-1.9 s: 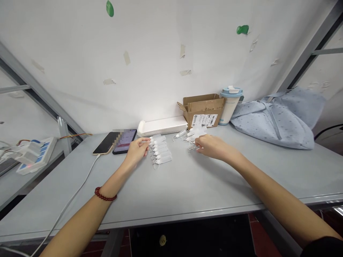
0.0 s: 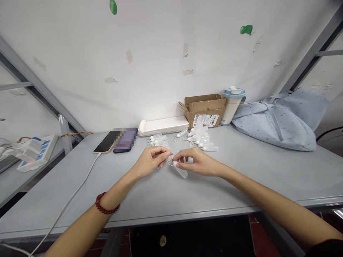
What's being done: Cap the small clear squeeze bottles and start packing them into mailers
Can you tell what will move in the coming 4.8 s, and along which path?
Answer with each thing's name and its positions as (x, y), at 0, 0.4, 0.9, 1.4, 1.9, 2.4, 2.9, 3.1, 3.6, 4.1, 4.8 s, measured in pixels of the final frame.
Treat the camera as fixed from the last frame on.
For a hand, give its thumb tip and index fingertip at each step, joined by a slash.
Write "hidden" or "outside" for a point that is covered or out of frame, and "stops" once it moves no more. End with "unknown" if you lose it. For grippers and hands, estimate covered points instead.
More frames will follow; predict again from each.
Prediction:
small clear squeeze bottle with white cap: (180, 170) (181, 168) (181, 168) (180, 168) (178, 168) (176, 166) (175, 166) (176, 166) (175, 166) (175, 164) (165, 145)
left hand: (171, 153)/(172, 158) (172, 155)/(172, 161) (172, 155)/(171, 161) (171, 156)/(171, 161) (171, 157)/(172, 161) (170, 157)/(171, 161) (170, 158)/(171, 163) (170, 158)/(171, 163) (171, 160)/(172, 163) (171, 159)/(173, 161) (159, 144)/(159, 146)
right hand: (178, 165)/(173, 166) (178, 163)/(174, 162) (178, 164)/(175, 163) (177, 164)/(175, 163) (176, 164)/(173, 163) (175, 163)/(173, 161) (174, 162)/(175, 158) (174, 162)/(176, 159) (175, 162)/(176, 160) (175, 166)/(174, 160) (187, 148)/(183, 146)

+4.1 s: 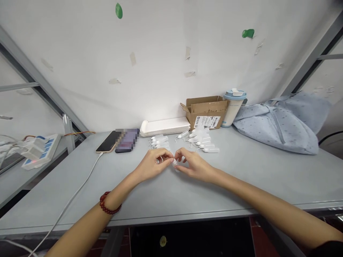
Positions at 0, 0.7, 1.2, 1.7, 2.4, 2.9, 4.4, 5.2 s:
small clear squeeze bottle with white cap: (176, 164) (166, 145) (164, 144) (163, 143) (163, 143) hidden hidden hidden
small clear squeeze bottle with white cap: (184, 134) (184, 134) (184, 134) (182, 135) (182, 134) (184, 151) (180, 154) (180, 156)
left hand: (172, 159)/(174, 162) (160, 145)/(160, 147) (156, 147)/(157, 148) (155, 145)/(155, 144) (156, 145)/(159, 143) (168, 153)/(171, 150) (172, 154)/(174, 157) (172, 155)/(174, 160)
right hand: (176, 167)/(176, 161) (188, 149)/(184, 147) (191, 145)/(187, 144) (188, 134)/(182, 132) (184, 135)/(181, 136) (187, 154)/(182, 151) (184, 158)/(179, 154) (184, 159)/(178, 155)

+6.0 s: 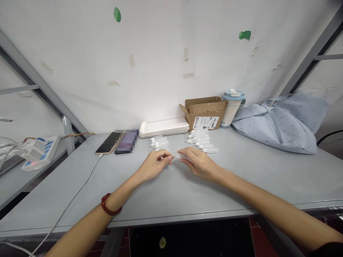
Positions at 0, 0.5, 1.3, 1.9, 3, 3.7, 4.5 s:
small clear squeeze bottle with white cap: (179, 156) (179, 156) (180, 157) (180, 161) (180, 161) (180, 162) (172, 146)
left hand: (172, 157)/(174, 162) (172, 156)/(173, 161) (172, 157)/(173, 162) (172, 160)/(174, 166) (174, 161)/(175, 167) (174, 161)/(173, 165) (161, 149)/(161, 153)
right hand: (183, 159)/(177, 154) (183, 159)/(178, 154) (183, 160)/(177, 155) (182, 163)/(176, 159) (180, 165)/(176, 159) (181, 165)/(178, 160) (189, 149)/(186, 143)

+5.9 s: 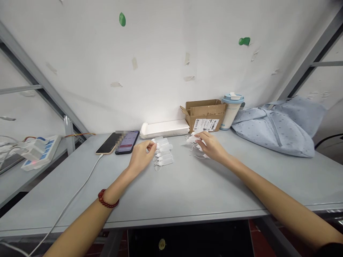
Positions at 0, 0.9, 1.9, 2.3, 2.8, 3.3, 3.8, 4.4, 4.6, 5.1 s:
small clear squeeze bottle with white cap: (194, 138) (184, 148) (183, 150) (183, 150) (181, 153) (180, 156) (180, 158) (180, 155) (177, 151) (165, 151)
left hand: (156, 145)/(157, 149) (173, 158)/(173, 163) (173, 156)/(173, 161) (173, 156)/(173, 162) (173, 158)/(172, 164) (173, 159)/(172, 165) (174, 160)/(172, 166) (172, 157)/(172, 163) (167, 153)/(165, 160) (156, 153)/(154, 160)
right hand: (197, 140)/(193, 138) (191, 144)/(188, 143) (191, 145)/(188, 145) (191, 146)/(188, 146) (188, 150)/(186, 150) (188, 154)/(186, 153) (186, 153)/(185, 153) (187, 151)/(185, 151) (188, 149)/(187, 148) (202, 138)/(196, 136)

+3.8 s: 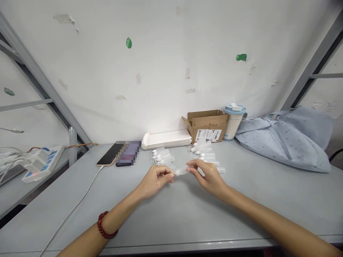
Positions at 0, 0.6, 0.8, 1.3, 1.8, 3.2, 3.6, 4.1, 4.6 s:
small clear squeeze bottle with white cap: (182, 171) (182, 169) (179, 164) (166, 163) (167, 165) hidden hidden hidden hidden
left hand: (175, 174)/(174, 181) (174, 171)/(174, 178) (169, 166)/(167, 174) (157, 165)/(155, 173) (157, 167)/(151, 175) (176, 178)/(175, 179) (175, 175)/(175, 180) stops
right hand: (189, 167)/(187, 167) (189, 165)/(187, 164) (191, 162)/(189, 161) (205, 150)/(198, 147) (204, 151)/(197, 149) (194, 159)/(189, 159) (194, 158)/(191, 160) (194, 160)/(191, 163) (194, 161)/(191, 164)

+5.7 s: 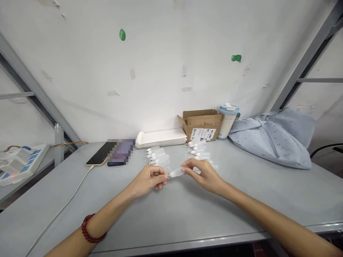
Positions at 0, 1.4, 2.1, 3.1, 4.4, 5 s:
small clear squeeze bottle with white cap: (177, 172) (179, 172) (178, 171) (179, 175) (179, 175) (163, 165)
left hand: (170, 176)/(168, 181) (171, 172)/(169, 178) (170, 172)/(168, 177) (172, 176)/(170, 180) (171, 178)/(170, 180) (156, 167)/(151, 174)
right hand: (183, 168)/(182, 170) (179, 176)/(177, 172) (179, 174)/(177, 173) (180, 178)/(177, 174) (180, 178)/(178, 174) (202, 146)/(198, 144)

